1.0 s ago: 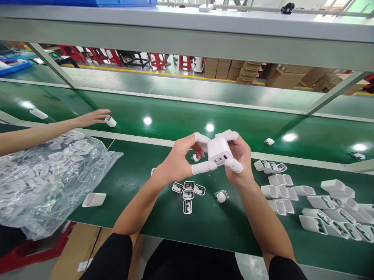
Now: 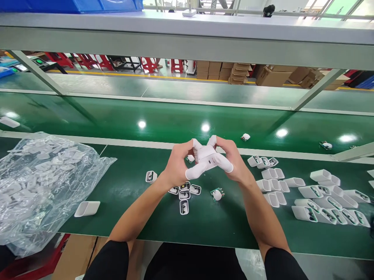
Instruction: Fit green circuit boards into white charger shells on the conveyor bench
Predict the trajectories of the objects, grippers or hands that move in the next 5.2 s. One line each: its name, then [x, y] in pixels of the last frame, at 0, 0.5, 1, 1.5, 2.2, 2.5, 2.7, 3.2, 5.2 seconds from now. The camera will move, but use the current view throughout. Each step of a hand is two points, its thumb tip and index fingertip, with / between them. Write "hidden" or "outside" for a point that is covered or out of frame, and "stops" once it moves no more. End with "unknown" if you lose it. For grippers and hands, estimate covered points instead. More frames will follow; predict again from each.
white charger shell: [206, 156] [213, 158] [211, 144] [206, 141] [204, 141] [209, 143] [210, 144] [219, 135] [169, 140]
green circuit board: [245, 137] [245, 137] [245, 137] [245, 137] [245, 137] [245, 137] [245, 137] [245, 137] [215, 167]
left hand: [212, 167]/[200, 161] [213, 169]/[201, 162] [213, 154]/[202, 148] [207, 145]/[201, 146] [203, 140]/[209, 148] [208, 146]/[208, 145] [209, 151]/[205, 147] [168, 120]/[171, 122] [264, 261]/outside
right hand: [210, 156]/[215, 158] [205, 159]/[217, 159] [225, 139]/[209, 145] [207, 139]/[199, 139] [200, 140]/[206, 143] [202, 143]/[209, 143] [202, 148]/[207, 145] [215, 138]/[218, 131] [222, 168]/[220, 159]

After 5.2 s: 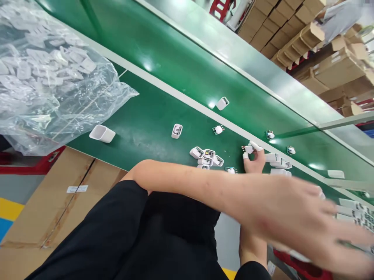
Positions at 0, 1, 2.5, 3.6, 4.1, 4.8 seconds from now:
green circuit board: [247, 149] [258, 144] [273, 167] [257, 162] [300, 169] hidden
white charger shell: hidden hidden hidden [278, 189] [232, 232] [325, 135]
green circuit board: [291, 150] [291, 150] [263, 132] [263, 154] stops
left hand: [318, 247]/[315, 271] [271, 228]/[263, 217] [262, 139]/[266, 134] [271, 182]/[279, 186] [242, 215]/[231, 219] [355, 156]/[325, 126]
right hand: [244, 152]/[245, 143] [245, 146]/[246, 144] [235, 148]/[236, 142] [227, 143]/[229, 140] [249, 141]/[248, 138] outside

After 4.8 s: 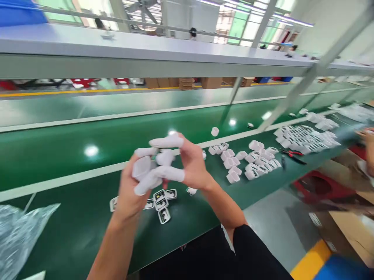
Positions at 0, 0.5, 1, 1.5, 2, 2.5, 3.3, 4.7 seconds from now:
green circuit board: [163, 159] [153, 156] [155, 169] [152, 174] [153, 173] [152, 173] [146, 156] hidden
white charger shell: [142, 168] [143, 165] [150, 174] [150, 175] [150, 175] [149, 175] [144, 164] [163, 146]
left hand: [159, 168]/[156, 153] [167, 172]/[154, 154] [159, 172]/[154, 170] [156, 173]/[153, 172] [154, 173]/[146, 175] [156, 173]/[144, 176] [163, 166]/[155, 146] [152, 150]/[147, 143]
right hand: [152, 175]/[151, 144] [153, 165]/[151, 147] [155, 186]/[153, 158] [154, 193]/[148, 164] [154, 191]/[150, 163] [153, 186]/[148, 164] [153, 181]/[139, 155] [162, 145]/[167, 139]

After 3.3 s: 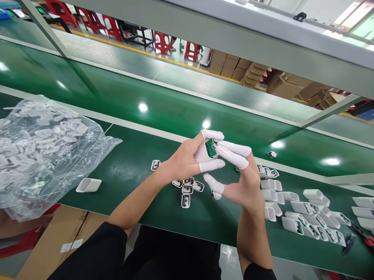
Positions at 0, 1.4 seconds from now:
white charger shell: [204, 153] [226, 143]
left hand: [223, 167]/[222, 141] [219, 144]/[210, 132]
right hand: [204, 174]/[219, 148] [227, 143]/[230, 138]

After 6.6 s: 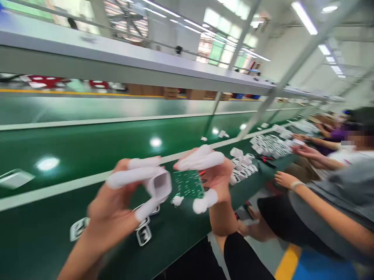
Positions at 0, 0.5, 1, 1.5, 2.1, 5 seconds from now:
green circuit board: [189, 184] [173, 184] [149, 173] [139, 166] [150, 176] hidden
white charger shell: [158, 184] [132, 189] [139, 192] [114, 176] [123, 180] [144, 175]
left hand: [165, 204]/[153, 174] [162, 195]/[150, 169] [165, 193]/[144, 179] [138, 170]/[132, 163] [154, 180]/[136, 167] unknown
right hand: [175, 226]/[179, 168] [174, 207]/[179, 172] [145, 156]/[145, 162] [129, 183]/[135, 161] [144, 204]/[150, 164] [146, 185]/[155, 167]

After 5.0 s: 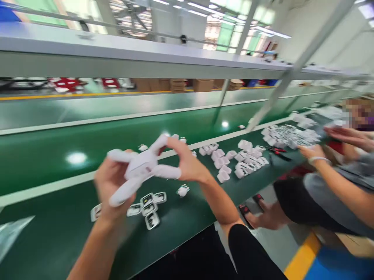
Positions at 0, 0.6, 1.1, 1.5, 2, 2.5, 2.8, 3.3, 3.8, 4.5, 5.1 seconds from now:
white charger shell: [141, 166] [143, 160] [144, 164] [138, 160] [104, 161] [85, 161] stops
green circuit board: [143, 148] [143, 148] [143, 148] [143, 148] [143, 148] [60, 167] [59, 166] [57, 200] [56, 211] [82, 197] [82, 197]
green circuit board: [210, 133] [210, 133] [210, 133] [210, 133] [210, 133] [146, 153] [145, 150] [125, 143] [117, 155] [160, 147] [144, 157]
white charger shell: [204, 132] [204, 132] [204, 132] [204, 132] [204, 132] [204, 132] [204, 132] [204, 132] [94, 163] [144, 162] [124, 167]
right hand: [145, 175]/[153, 159] [152, 164]/[156, 154] [150, 159]/[156, 157] [154, 157]/[157, 149] [170, 135]/[166, 135] [144, 155]/[144, 150] [140, 154]/[141, 148] [117, 146]/[117, 143] [108, 163]/[107, 163] [147, 142]/[141, 134] [134, 162]/[135, 141]

